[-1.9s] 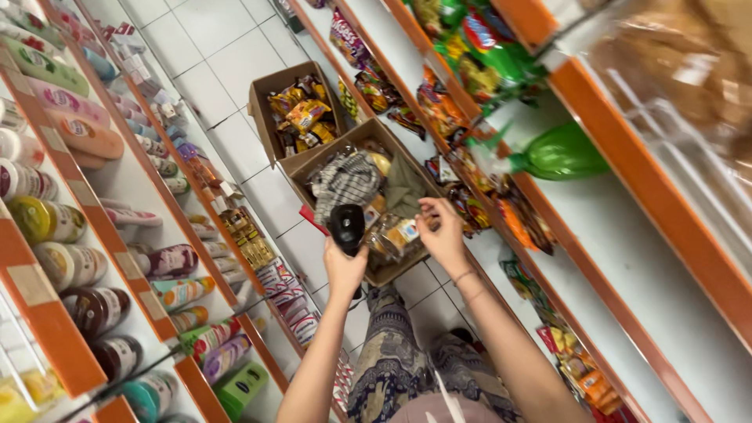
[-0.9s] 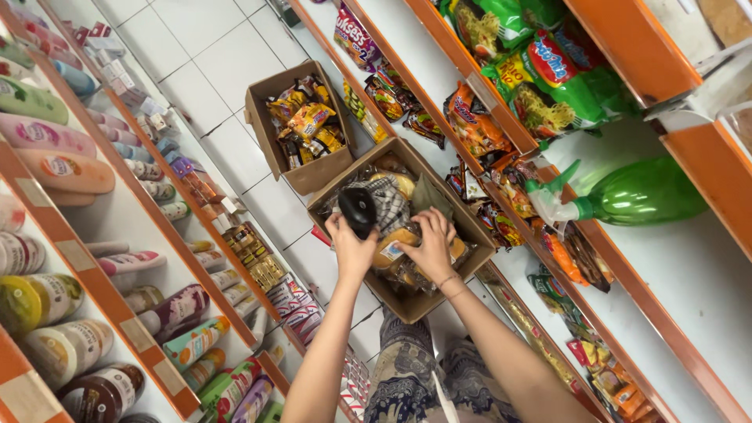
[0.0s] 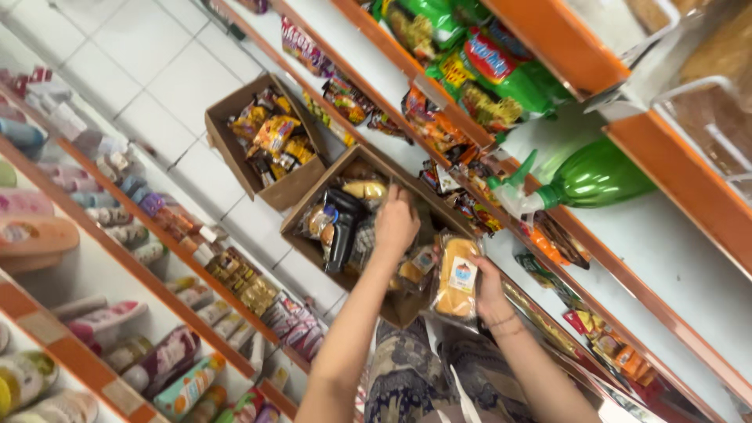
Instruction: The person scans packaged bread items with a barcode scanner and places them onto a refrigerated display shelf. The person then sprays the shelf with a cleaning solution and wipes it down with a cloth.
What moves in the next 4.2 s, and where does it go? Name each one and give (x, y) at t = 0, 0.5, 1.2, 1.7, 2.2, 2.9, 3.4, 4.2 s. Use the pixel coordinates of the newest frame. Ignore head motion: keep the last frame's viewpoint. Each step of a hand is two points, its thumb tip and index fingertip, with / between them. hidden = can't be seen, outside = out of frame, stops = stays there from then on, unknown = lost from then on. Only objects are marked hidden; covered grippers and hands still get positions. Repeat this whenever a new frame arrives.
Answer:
long packaged bread with blue label: (457, 278) (472, 270) hidden hidden outside outside (387, 351) (424, 313)
olive green cloth: (423, 223) (421, 224) (460, 286) outside (349, 414) outside (373, 290) (298, 324)
checkered cloth: (367, 240) (367, 240) (367, 240) (367, 240) (367, 240) (367, 240) (367, 240) (351, 221)
left hand: (410, 211)/(405, 200) (398, 221)/(385, 208) (452, 320)/(446, 287) (439, 324)/(444, 279) (330, 360)/(340, 304) (395, 327)/(368, 265) (396, 272)/(391, 251) (369, 243)/(367, 212)
right hand: (473, 257)/(444, 247) (489, 248)/(451, 250) (478, 246)/(443, 235) (459, 279)/(419, 252) (455, 255)/(405, 237) (418, 260)/(391, 228) (494, 200)/(421, 199) (476, 254)/(451, 217)

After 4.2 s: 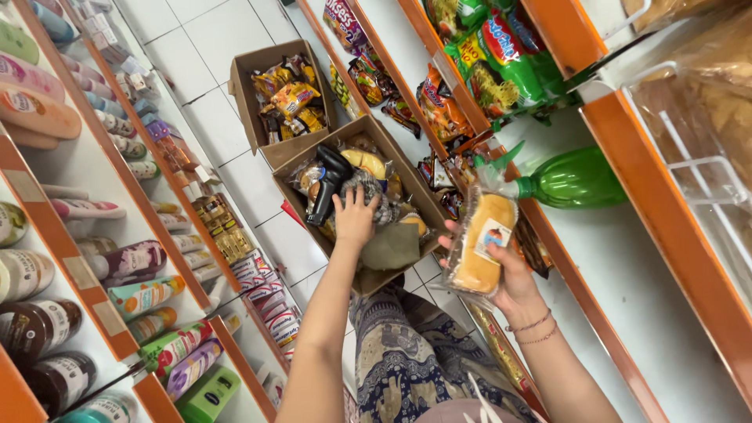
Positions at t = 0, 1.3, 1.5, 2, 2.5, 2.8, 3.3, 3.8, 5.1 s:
black barcode scanner: (328, 180) (328, 180) (328, 180) (328, 180) (328, 180) (328, 180) (328, 180) (300, 197) outside
long packaged bread with blue label: (483, 242) (427, 206) (417, 200) (366, 267) (367, 211) (371, 187) (375, 223) (387, 247) (400, 390)
checkered cloth: (365, 194) (319, 422) (351, 415) hidden hidden (157, 253) (293, 165) (284, 364) (284, 364)
left hand: (369, 223)/(377, 194) (422, 278)/(413, 250) (420, 322)/(417, 295) (291, 287)/(300, 210) (325, 264)/(302, 220) (310, 291)/(301, 258) (347, 205)/(338, 184) (314, 225)/(288, 185) outside/(295, 414)
right hand: (489, 244)/(469, 211) (423, 233)/(393, 218) (455, 198)/(404, 190) (374, 254)/(360, 214) (372, 221)/(331, 197) (406, 188)/(371, 149) (395, 224)/(371, 192) (400, 246)/(387, 221) (363, 411)/(430, 381)

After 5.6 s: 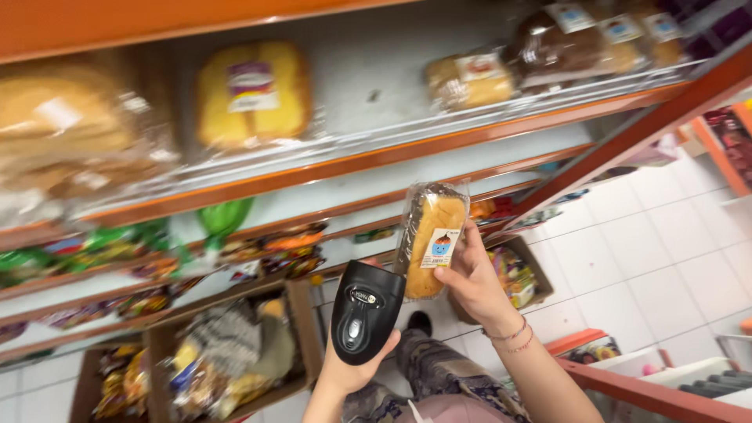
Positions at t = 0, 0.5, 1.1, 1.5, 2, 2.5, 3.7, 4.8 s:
black barcode scanner: (365, 310) (596, 259) outside outside outside (669, 161) (239, 331) (187, 327)
long packaged bread with blue label: (434, 240) (574, 213) (674, 132) (665, 125) (675, 119) (675, 119) hidden hidden
left hand: (394, 331)/(373, 301) (527, 317)/(512, 241) (685, 247)/(666, 175) (681, 235)/(679, 196) (679, 234)/(667, 177) (600, 236)/(584, 206) (291, 317)/(277, 321) (250, 310)/(235, 314)
right hand: (436, 271)/(450, 218) (584, 246)/(597, 203) (689, 187)/(704, 155) (690, 146)/(703, 139) (684, 133)/(725, 123) (654, 155)/(693, 128) (281, 260)/(270, 250) (227, 273)/(218, 265)

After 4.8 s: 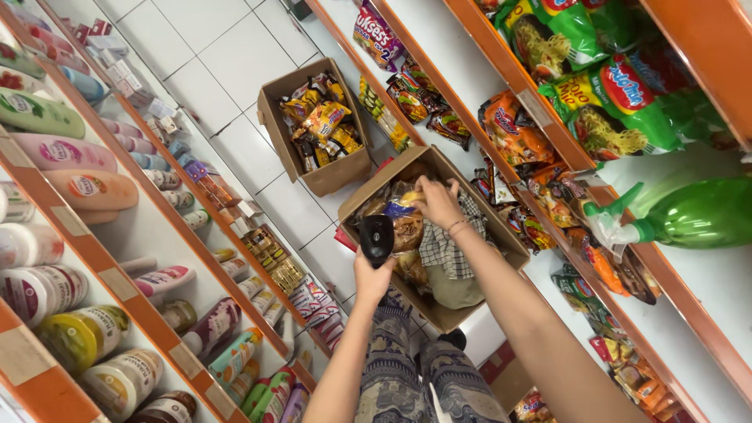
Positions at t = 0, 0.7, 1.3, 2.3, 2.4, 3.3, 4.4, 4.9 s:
black barcode scanner: (376, 239) (374, 236) (411, 239) (424, 279) (426, 287) outside outside outside
long packaged bread with blue label: hidden (489, 246) (489, 246) (504, 296) (510, 306) outside outside outside
checkered cloth: (452, 241) (445, 224) stops
left hand: (392, 258)/(380, 241) (392, 257)/(378, 238) (419, 269)/(416, 261) (423, 310)/(423, 277) (423, 320)/(426, 290) outside outside outside
right hand: (412, 205)/(417, 191) (439, 210)/(477, 175) (429, 237)/(429, 202) (502, 302)/(522, 278) (513, 311)/(540, 294) outside outside outside

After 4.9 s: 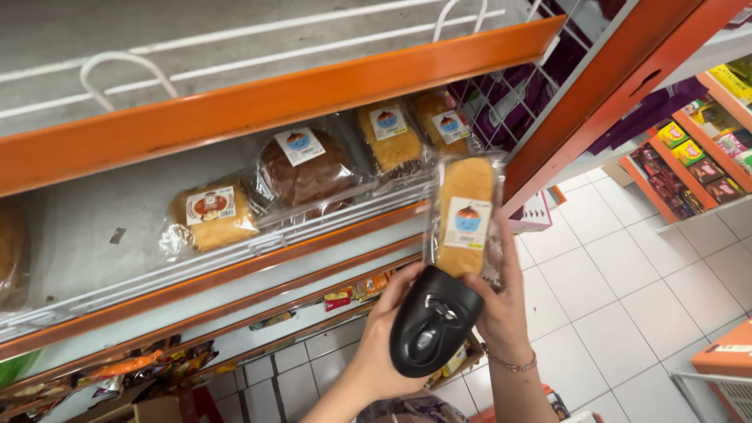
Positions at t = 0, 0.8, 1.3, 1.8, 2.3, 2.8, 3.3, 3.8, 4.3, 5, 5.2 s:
black barcode scanner: (434, 320) (431, 272) (427, 275) (423, 271) (315, 312) (92, 362) (12, 395) (28, 381) (25, 378) outside (186, 342)
long packaged bread with blue label: (465, 219) (494, 176) (471, 164) (449, 147) (449, 147) hidden hidden hidden hidden hidden hidden
round brown packaged bun: (55, 378) (55, 378) (55, 378) (55, 378) (55, 378) (55, 378) (55, 378) (55, 378) outside outside outside
left hand: (448, 351)/(447, 306) (445, 296)/(441, 251) (444, 298)/(438, 258) (436, 298)/(433, 256) (335, 331)/(324, 301) (123, 366)/(97, 354) (38, 374)/(36, 383) (52, 364)/(49, 377) (52, 363)/(36, 377) (13, 348)/outside (2, 352)/outside
right hand: (466, 273)/(495, 219) (498, 225)/(525, 205) (484, 199)/(521, 171) (480, 194)/(495, 173) (348, 255)/(350, 237) (87, 285)/(67, 273) outside (19, 345)/outside (42, 327)/outside outside (7, 270)/(10, 251)

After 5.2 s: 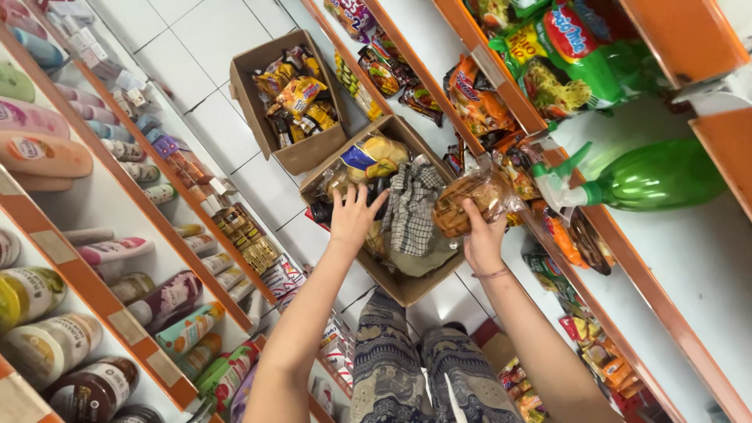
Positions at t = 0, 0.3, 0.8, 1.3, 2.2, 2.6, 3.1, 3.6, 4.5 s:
round brown packaged bun: (472, 201) (479, 216) (484, 269) (496, 360) outside outside (571, 330) (560, 281) hidden
olive green cloth: (423, 257) (427, 253) (427, 253) (496, 364) outside outside (464, 273) (471, 254) hidden
checkered cloth: (412, 208) (412, 208) (412, 208) (412, 208) (412, 208) (412, 208) (412, 208) (445, 220) outside
left hand: (367, 207)/(385, 184) (407, 273)/(426, 258) (415, 265)/(418, 251) (508, 407)/(506, 347) outside/(454, 414) outside (474, 296)/(461, 267) (450, 242)/(437, 197) (526, 387)/(508, 349)
right hand: (467, 202)/(481, 187) (480, 211)/(488, 197) (512, 257)/(473, 248) (508, 353)/(459, 308) outside/(488, 384) (588, 400)/(511, 363) (615, 284)/(535, 265) (583, 270)/(538, 251) (540, 372)/(492, 313)

